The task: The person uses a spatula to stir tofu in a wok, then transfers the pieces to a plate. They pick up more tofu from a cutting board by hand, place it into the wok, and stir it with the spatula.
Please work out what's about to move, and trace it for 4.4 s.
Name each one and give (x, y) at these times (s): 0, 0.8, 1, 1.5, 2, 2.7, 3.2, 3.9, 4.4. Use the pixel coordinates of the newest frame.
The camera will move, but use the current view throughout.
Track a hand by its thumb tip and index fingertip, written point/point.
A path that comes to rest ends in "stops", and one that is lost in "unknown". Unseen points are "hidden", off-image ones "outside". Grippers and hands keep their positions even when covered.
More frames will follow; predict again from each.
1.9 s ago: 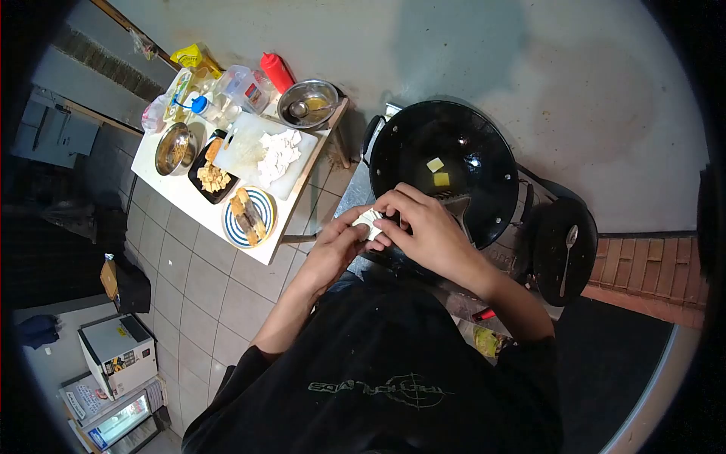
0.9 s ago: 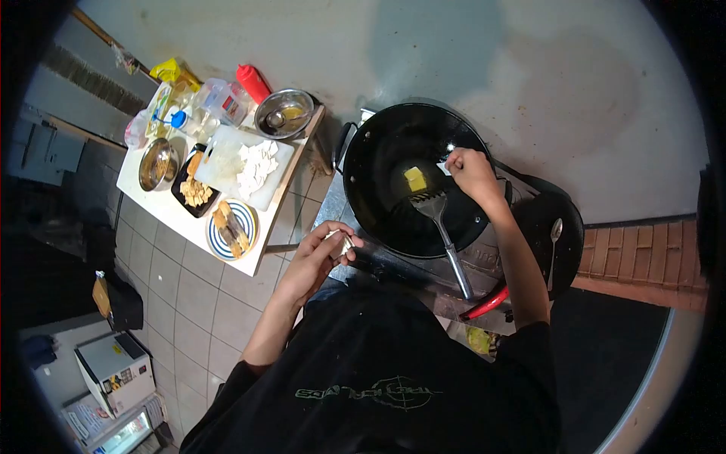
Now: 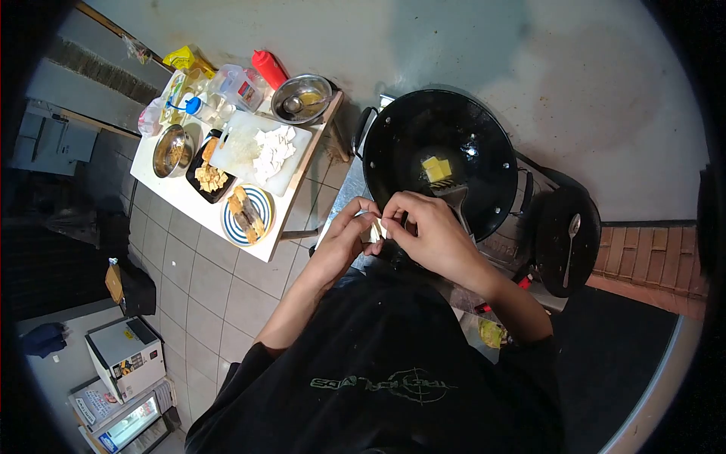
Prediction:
square tofu slice: hidden (382, 213) (437, 155) (425, 177) stops
square tofu slice: hidden hidden hidden hidden hidden hidden (386, 230) (471, 161) (474, 177)
left hand: (371, 212)/(379, 213) (363, 207)/(373, 219) (359, 210)/(370, 222) (361, 214)/(368, 226) (380, 220)/(387, 230) (367, 228)/(389, 220) (376, 223)/(392, 221) (371, 230)/(374, 230) (368, 230)/(371, 229)
right hand: (389, 220)/(394, 217) (394, 207)/(399, 204) (456, 154)/(453, 151) (437, 169)/(444, 169) (411, 213)/(418, 211) (401, 217)/(409, 204) (395, 228)/(401, 226) (478, 157)/(482, 158) (480, 168)/(483, 170)

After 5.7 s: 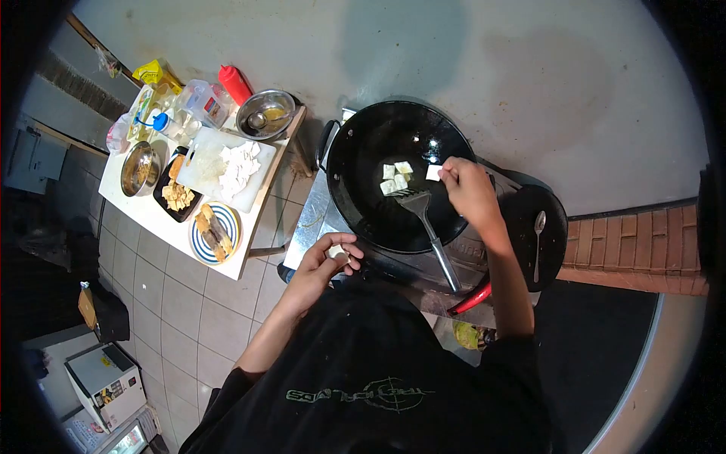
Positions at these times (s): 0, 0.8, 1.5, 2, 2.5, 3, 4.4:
handful of white tofu slices: (338, 252) (351, 258) (349, 261) (350, 265) (330, 265) (345, 266) (342, 253)
square tofu slice: (434, 173) (417, 179) (417, 179) (417, 179) (417, 179) hidden hidden
left hand: (346, 254)/(355, 236) (347, 239)/(362, 230) (334, 237)/(359, 236) (351, 247)/(369, 241) (332, 261)/(337, 246) (345, 264)/(340, 255) (336, 256)/(335, 239)
right hand: (443, 169)/(446, 170) (360, 257)/(361, 236) (350, 265)/(349, 243) (365, 259)/(368, 251) (411, 151)/(408, 148) (376, 213)/(375, 203) (437, 160)/(442, 161)

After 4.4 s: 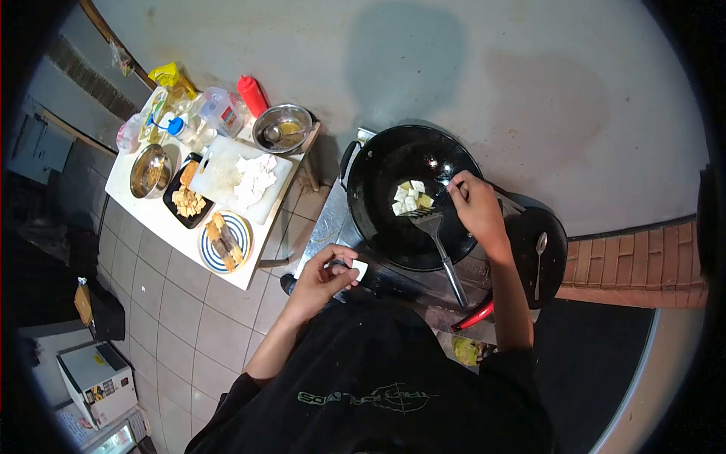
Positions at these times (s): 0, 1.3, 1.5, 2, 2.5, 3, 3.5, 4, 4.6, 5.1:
slotted metal spatula: (440, 249) (440, 249) (440, 249) (445, 234) (478, 244) (482, 218) (454, 205) (445, 214) (429, 217) (436, 208)
handful of white tofu slices: (357, 269) (413, 200) stops
left hand: (357, 271)/(357, 255) (332, 249)/(339, 253) (328, 251)/(326, 245) (337, 249)/(333, 247) (336, 249)/(328, 248) stops
right hand: (452, 185)/(457, 185) (497, 223)/(497, 221) (480, 286)/(492, 271) (456, 270)/(463, 250) (501, 269)/(499, 250) (501, 239)/(502, 223) (467, 237)/(472, 225) (459, 245)/(463, 236) (450, 254)/(453, 240) (446, 246)/(453, 232)

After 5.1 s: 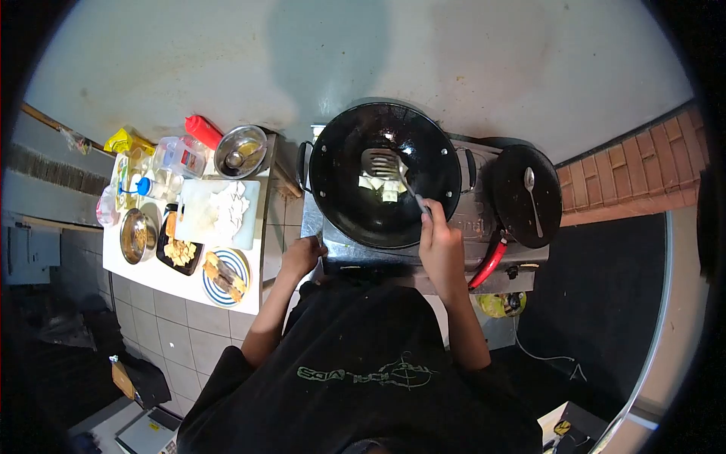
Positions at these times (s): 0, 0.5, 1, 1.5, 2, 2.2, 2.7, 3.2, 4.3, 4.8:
slotted metal spatula: (402, 180) (417, 180) (430, 183) (435, 158) (424, 166) (418, 161) (414, 164) (418, 162) stops
right hand: (423, 215)/(425, 199) (440, 207)/(440, 194) (474, 194)/(461, 197) (440, 151)/(449, 151) (428, 163)/(437, 160) (423, 169)/(430, 160) (420, 178)/(424, 167) (421, 183)/(424, 173) (442, 164)/(443, 164) (430, 167)/(434, 163)

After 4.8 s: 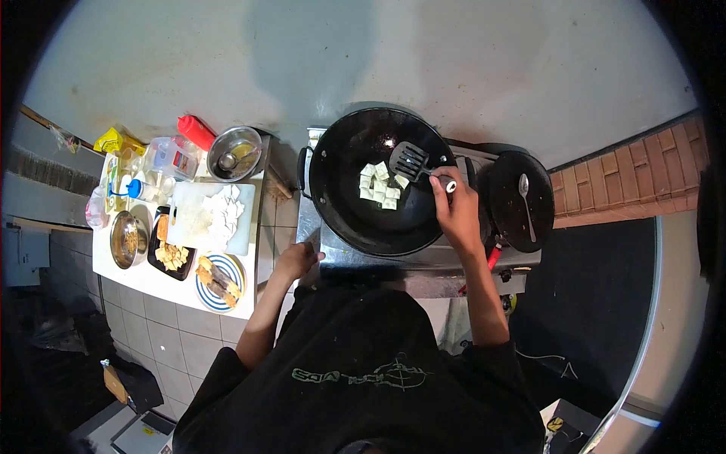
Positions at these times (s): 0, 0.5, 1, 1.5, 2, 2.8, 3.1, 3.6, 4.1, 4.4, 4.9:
slotted metal spatula: (425, 171) (414, 175) (419, 171) (415, 174) (409, 178) (403, 176) (404, 169) (415, 165) (377, 187) (400, 179) (424, 184)
right hand: (434, 177)/(438, 173) (436, 171)/(436, 173) (452, 165)/(447, 170) (428, 178)/(431, 177) (421, 173)/(426, 175) (425, 165)/(425, 174) (435, 159)/(431, 165) (422, 197)/(423, 186) (383, 219)/(386, 208) (406, 200)/(410, 191) (436, 212)/(436, 205)

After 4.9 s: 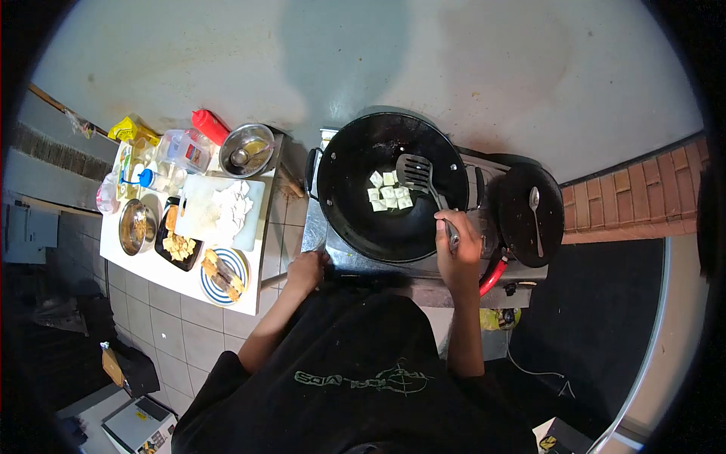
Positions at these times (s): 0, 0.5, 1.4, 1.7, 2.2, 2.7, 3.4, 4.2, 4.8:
slotted metal spatula: (430, 192) (448, 190) (426, 189) (427, 194) (419, 212) (436, 203) (426, 192) (414, 184) (451, 188)
right hand: (441, 221)/(441, 213) (460, 184)/(465, 182) (443, 172)/(441, 177) (445, 203)/(440, 203) (437, 252)/(433, 242) (449, 227)/(449, 221) (442, 170)/(447, 178) (425, 221)/(426, 215) (463, 174)/(467, 182)

